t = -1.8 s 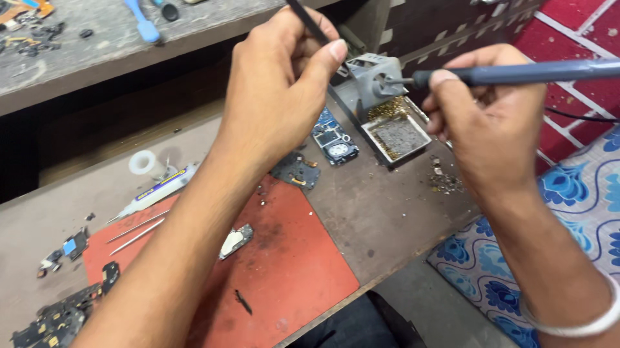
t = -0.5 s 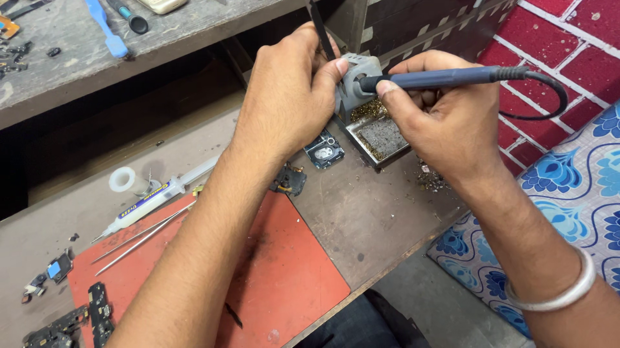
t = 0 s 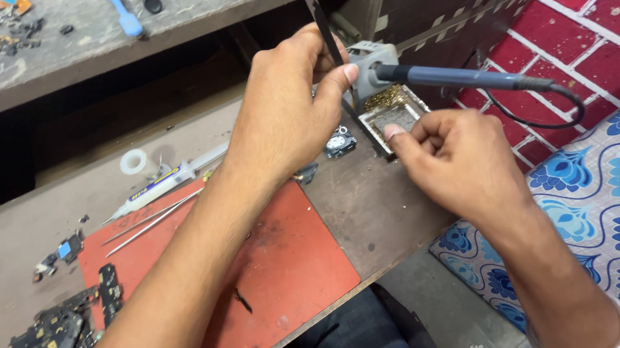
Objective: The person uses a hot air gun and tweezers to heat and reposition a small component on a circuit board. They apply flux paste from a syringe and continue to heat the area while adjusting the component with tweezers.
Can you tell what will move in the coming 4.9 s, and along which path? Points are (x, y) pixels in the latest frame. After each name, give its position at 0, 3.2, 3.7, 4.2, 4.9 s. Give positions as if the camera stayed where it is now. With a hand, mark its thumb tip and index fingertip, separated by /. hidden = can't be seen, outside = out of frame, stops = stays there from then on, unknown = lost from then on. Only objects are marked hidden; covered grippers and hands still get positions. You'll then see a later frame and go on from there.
black metal tweezers: (332, 46) hidden hidden hidden outside
right hand: (393, 137)/(415, 154) outside outside outside outside

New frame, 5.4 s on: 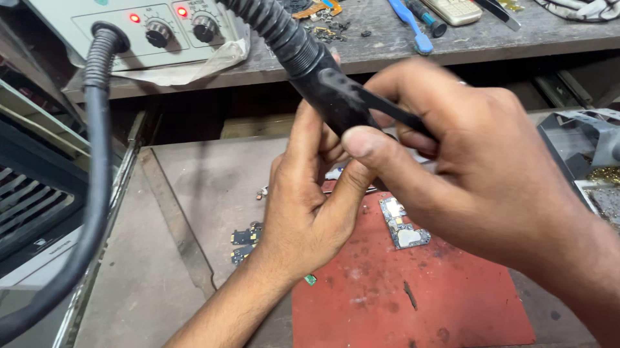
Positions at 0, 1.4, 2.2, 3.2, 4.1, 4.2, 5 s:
black hot air gun with hose: (337, 100) (340, 124) (339, 128) (323, 134) (311, 144) stops
black metal tweezers: (392, 110) (476, 160) (452, 158) (493, 157) (510, 151) (479, 174) (484, 204)
U-shaped phone circuit board: (402, 225) (402, 225) (410, 221) (417, 215) stops
left hand: (373, 157)/(328, 75) (371, 154)/(332, 81) (368, 160)/(326, 84) (354, 161)/(322, 94) (346, 167)/(314, 109) (345, 167)/(313, 109) (342, 164)/(309, 106)
right hand: (368, 136)/(384, 122) (464, 170)/(466, 165) (445, 171)/(444, 167) (474, 170)/(470, 161) (491, 170)/(486, 157) (479, 190)/(471, 176) (399, 173)/(386, 149)

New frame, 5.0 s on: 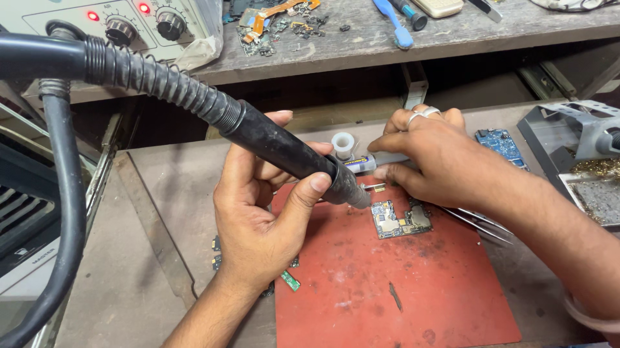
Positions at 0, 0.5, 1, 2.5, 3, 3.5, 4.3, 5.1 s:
flux paste syringe: (373, 161) (417, 147) (491, 130) (463, 121) (462, 165) (466, 182) (460, 180) (459, 182)
right hand: (385, 176)/(371, 153) (428, 164)/(423, 135) (509, 143)/(507, 117) (441, 146)/(520, 39) (437, 172)/(531, 89) (437, 176)/(553, 109) (437, 181)/(541, 111) (436, 183)/(534, 120)

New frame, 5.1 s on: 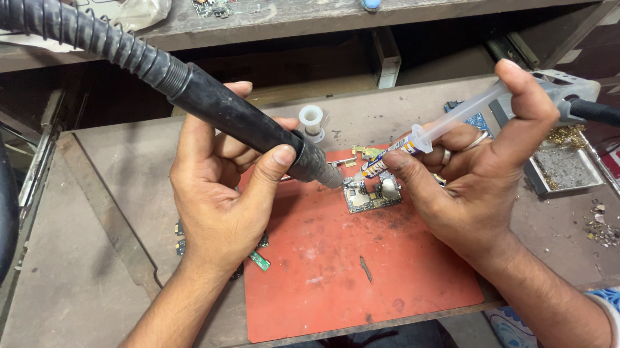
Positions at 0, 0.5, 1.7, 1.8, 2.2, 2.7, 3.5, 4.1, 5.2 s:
flux paste syringe: (421, 138) (468, 118) (458, 131) (454, 131) (450, 131) (448, 131) (452, 128) (401, 108) (389, 119)
right hand: (402, 155)/(496, 83) (444, 134)/(562, 76) (435, 143)/(552, 76) (436, 149)/(548, 72) (431, 144)/(542, 74) (427, 145)/(536, 76) (430, 144)/(544, 73) (411, 101)/(449, 70) (421, 197)/(431, 181)

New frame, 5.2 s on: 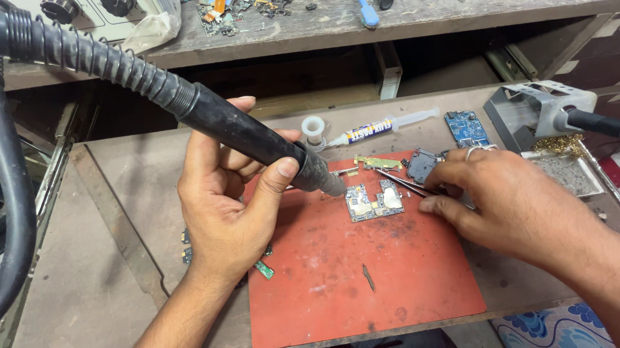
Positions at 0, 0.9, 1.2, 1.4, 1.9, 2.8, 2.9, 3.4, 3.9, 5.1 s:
black metal tweezers: (412, 187) (414, 133) (434, 138) (428, 150) (414, 166) (415, 167) (416, 167) (417, 166) (416, 166) (412, 169)
right hand: (420, 204)/(430, 188) (425, 162)/(409, 126) (406, 160)/(406, 140) (404, 163)/(405, 145) (395, 175)/(399, 155) (395, 177)/(402, 155) (396, 178)/(401, 157) (397, 178)/(401, 157) (395, 178)/(402, 158) (393, 180)/(398, 162)

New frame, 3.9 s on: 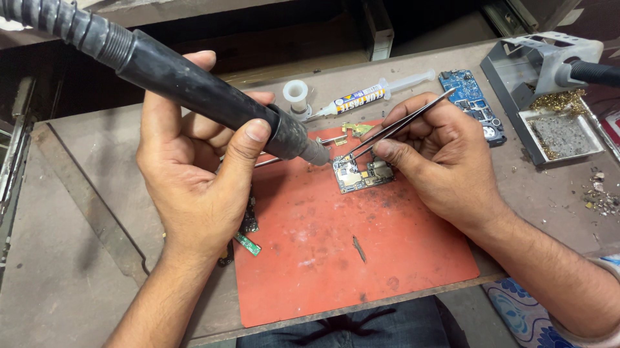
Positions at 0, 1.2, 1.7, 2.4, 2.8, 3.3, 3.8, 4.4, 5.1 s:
left hand: (260, 118)/(207, 54) (259, 121)/(210, 57) (262, 123)/(211, 59) (264, 126)/(210, 62) (262, 124)/(211, 67) (259, 124)/(208, 62) (263, 123)/(209, 64) (257, 126)/(204, 70) (258, 126)/(208, 72)

